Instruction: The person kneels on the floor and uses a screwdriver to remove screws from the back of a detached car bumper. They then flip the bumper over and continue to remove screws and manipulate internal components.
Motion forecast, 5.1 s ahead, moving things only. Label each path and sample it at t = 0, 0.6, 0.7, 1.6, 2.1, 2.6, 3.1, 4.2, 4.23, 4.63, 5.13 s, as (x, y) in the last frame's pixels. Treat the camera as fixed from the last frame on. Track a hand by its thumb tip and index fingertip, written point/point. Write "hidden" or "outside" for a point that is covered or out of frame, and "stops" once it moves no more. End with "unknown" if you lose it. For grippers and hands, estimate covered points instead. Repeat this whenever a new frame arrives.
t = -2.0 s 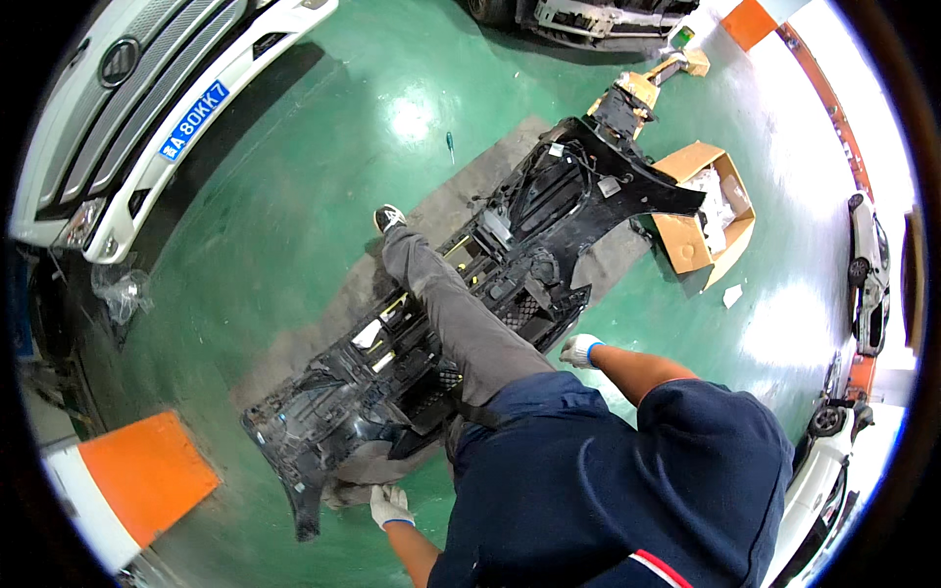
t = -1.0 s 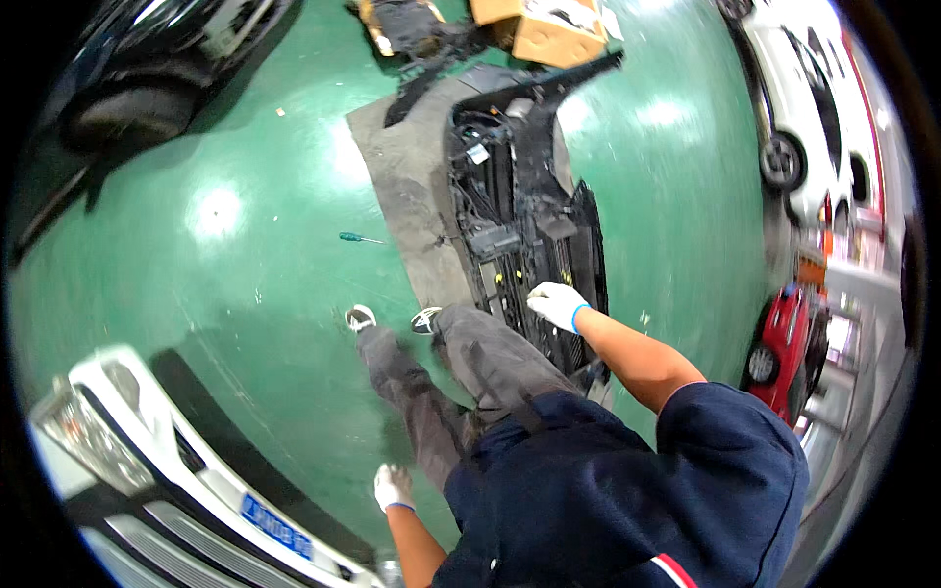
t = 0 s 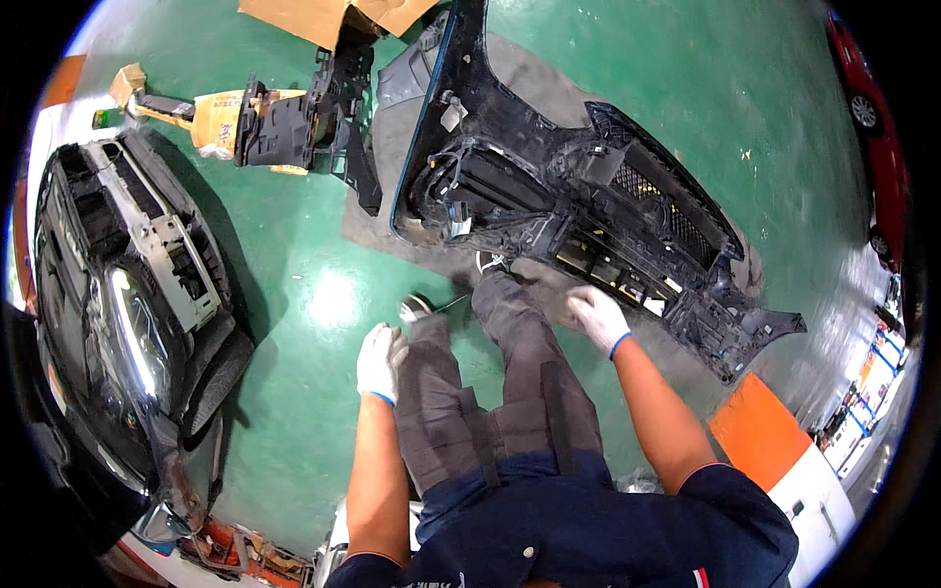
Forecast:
black car bumper: (595, 209) (595, 209) (595, 209) (546, 189) (533, 180) (519, 164) (467, 230) stops
left hand: (384, 332)/(383, 325) (347, 241)/(351, 244) (345, 229)/(349, 232) (409, 166)/(426, 167) (418, 182)/(437, 183) (422, 182)/(442, 185) (376, 238)/(383, 250) (398, 417)/(408, 411) (403, 419)/(413, 413) (390, 321)/(388, 320) (357, 201)/(368, 179)
right hand: (569, 303)/(568, 299) (468, 186)/(486, 184) (459, 186)/(475, 183) (455, 197)/(447, 199) (470, 177)/(471, 185) (468, 175)/(470, 182) (509, 241)/(512, 249) (406, 402)/(406, 402) (405, 402)/(405, 402) (418, 372)/(419, 377) (432, 321)/(434, 328)

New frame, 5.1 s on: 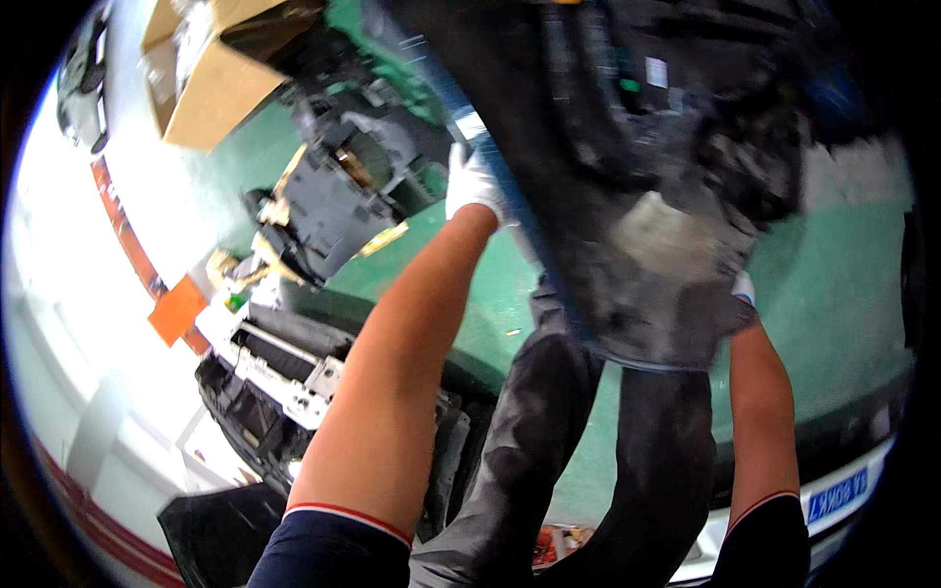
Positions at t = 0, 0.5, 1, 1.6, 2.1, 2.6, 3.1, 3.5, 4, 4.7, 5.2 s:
teal-handled screwdriver: (763, 327) (764, 350) hidden hidden hidden hidden hidden hidden hidden hidden hidden
black car bumper: (691, 118) (691, 118) (773, 15) (746, 35) (741, 39) (744, 28) (750, 25) (753, 20) (759, 10) (742, 24) (740, 31)
left hand: (531, 197)/(522, 153) (505, 250)/(494, 229) (519, 122)/(529, 119) (554, 7)/(605, 4) (535, 33)/(591, 31) (530, 5)/(586, 2) outside outside outside outside (515, 46)/(562, 40)
right hand: (733, 284)/(738, 289) (759, 353)/(764, 352) (838, 377)/(843, 339) outside outside outside (621, 5)/(648, 7) outside outside outside/(682, 2) outside

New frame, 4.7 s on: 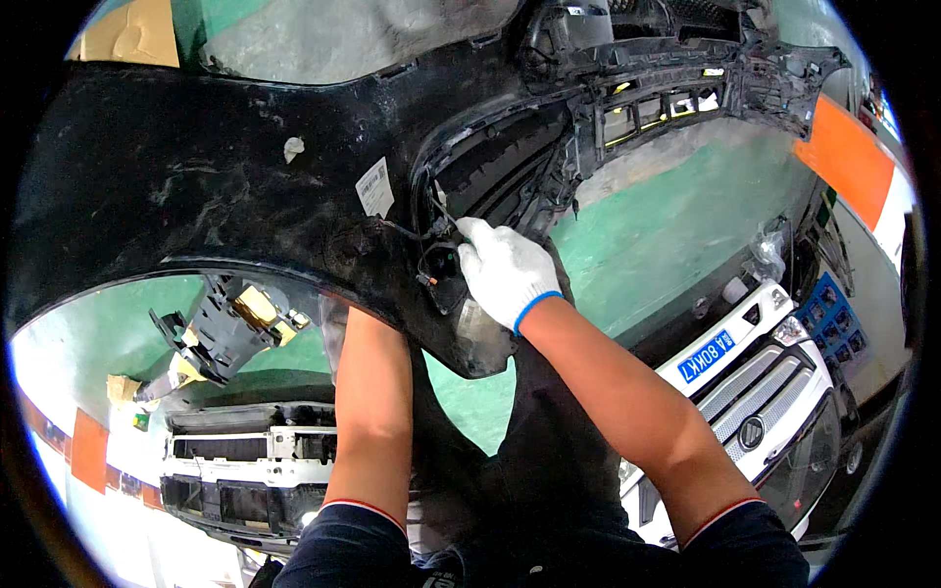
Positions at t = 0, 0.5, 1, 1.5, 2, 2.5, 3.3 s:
teal-handled screwdriver: (451, 219) (453, 217) (444, 200) (450, 230) (455, 243) (452, 243) (438, 232)
black car bumper: (500, 129) (498, 133) (500, 123) (516, 149) (526, 149) (529, 141) (531, 137)
left hand: (384, 207)/(406, 191) (381, 241)/(401, 226) (382, 187)/(401, 168) (404, 187)/(420, 167) (404, 191)/(421, 173) (401, 189)/(426, 178) (393, 184)/(430, 176)
right hand: (471, 245)/(471, 228) (472, 250)/(470, 228) (469, 210)/(469, 206) (471, 242)/(469, 224) (474, 258)/(476, 239) (475, 260)/(477, 250) (453, 262)/(455, 250)

